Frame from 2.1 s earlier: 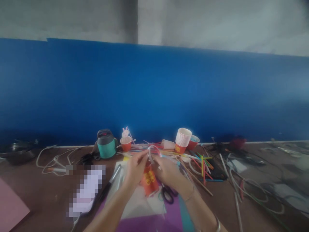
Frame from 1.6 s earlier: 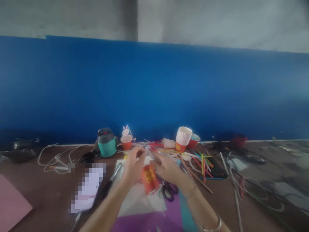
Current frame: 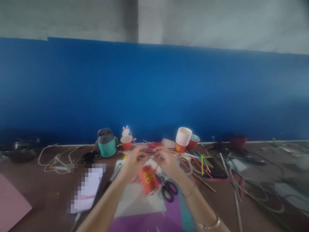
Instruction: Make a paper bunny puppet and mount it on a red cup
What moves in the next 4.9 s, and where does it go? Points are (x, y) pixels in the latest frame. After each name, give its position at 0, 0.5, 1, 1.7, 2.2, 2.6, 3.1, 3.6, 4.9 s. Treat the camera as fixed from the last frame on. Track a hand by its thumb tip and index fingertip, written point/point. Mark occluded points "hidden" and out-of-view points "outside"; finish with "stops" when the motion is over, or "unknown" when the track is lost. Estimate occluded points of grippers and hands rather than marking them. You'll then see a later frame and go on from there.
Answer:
red paper cup with straws: (149, 179) (151, 181) (155, 179) (158, 182) (158, 182) (163, 192) (168, 218) (164, 211) hidden
left hand: (146, 157)/(148, 149) (142, 163)/(143, 167) (149, 158)/(151, 163) (154, 163)/(156, 162) (152, 164)/(156, 163) (157, 177)/(162, 174) (161, 189)/(164, 188) (158, 182)/(159, 176) unknown
right hand: (153, 157)/(153, 160) (151, 158)/(150, 161) (158, 161)/(156, 164) (161, 162)/(159, 166) (161, 162)/(158, 159) (165, 180)/(163, 182) (166, 199)/(165, 192) (163, 186)/(162, 181) (162, 169)/(158, 162)

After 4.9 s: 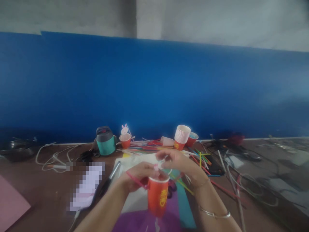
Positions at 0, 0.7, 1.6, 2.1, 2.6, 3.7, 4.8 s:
red paper cup with straws: hidden (158, 194) (154, 184) (154, 186) (155, 186) (156, 187) (157, 175)
right hand: (160, 166)/(157, 160) (159, 167)/(158, 167) (157, 162)/(156, 168) (159, 165)/(158, 173) (162, 166)/(159, 175) (159, 165)/(160, 174) (176, 145)/(176, 152)

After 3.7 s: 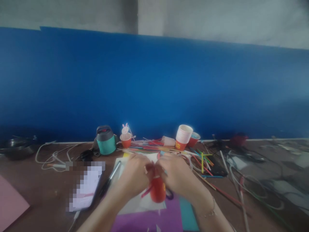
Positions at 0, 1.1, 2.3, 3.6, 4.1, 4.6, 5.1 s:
red paper cup with straws: (157, 189) (159, 176) (143, 162) (135, 165) (150, 185) (153, 188) (152, 188)
paper bunny face with green ears: hidden hidden (126, 184) (156, 159) (153, 155) (151, 159) (152, 159)
left hand: (150, 169)/(151, 176) (150, 163)/(149, 165) (135, 155)/(137, 155) (129, 150)/(130, 149) (152, 166)/(153, 167) (156, 172)/(157, 166) (153, 172)/(156, 166)
right hand: (160, 166)/(162, 176) (179, 146)/(178, 152) (164, 149)/(159, 143) (161, 150)/(162, 148) (158, 149)/(158, 142) (153, 153)/(151, 146) (153, 153)/(152, 145)

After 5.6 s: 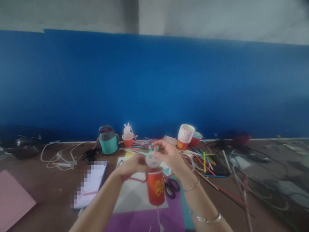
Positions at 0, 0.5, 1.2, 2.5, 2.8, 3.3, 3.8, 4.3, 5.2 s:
red paper cup with straws: (155, 187) (155, 188) (153, 182) (148, 172) (146, 165) (148, 165) (148, 158) (145, 155) (156, 167)
paper bunny face with green ears: (153, 159) (152, 159) (149, 156) (140, 149) (136, 145) (139, 145) (146, 137) (145, 134) (165, 148)
left hand: (154, 172)/(158, 165) (155, 169)/(156, 164) (152, 165)/(154, 160) (146, 156)/(145, 155) (142, 150)/(141, 147) (144, 151)/(144, 149) (136, 143)/(142, 142) (144, 152)/(147, 146) (158, 168)/(160, 156)
right hand: (153, 154)/(152, 146) (153, 154)/(151, 146) (156, 160)/(152, 150) (171, 147)/(167, 142) (152, 180)/(146, 165) (152, 178)/(144, 166) (148, 169)/(143, 153) (166, 145)/(161, 141) (160, 154)/(166, 156)

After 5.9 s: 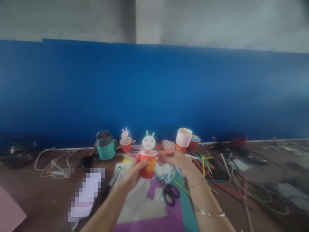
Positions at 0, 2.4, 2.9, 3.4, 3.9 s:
paper bunny face with green ears: (149, 142) (149, 139) (150, 139) (147, 143) (144, 147)
left hand: (147, 160)/(147, 150) (136, 152)/(141, 148) (139, 151)/(143, 151) (142, 155)/(145, 154) (141, 155)/(141, 159)

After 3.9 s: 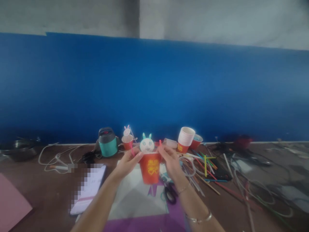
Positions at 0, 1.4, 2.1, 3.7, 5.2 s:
red paper cup with straws: (150, 168) (150, 156) (152, 158) (150, 165) (157, 165)
paper bunny face with green ears: (147, 145) (149, 137) (149, 140) (142, 149) (152, 146)
right hand: (159, 147)/(158, 154) (147, 160)/(147, 155) (149, 161)/(147, 153) (164, 156)/(159, 160) (159, 152)/(158, 148)

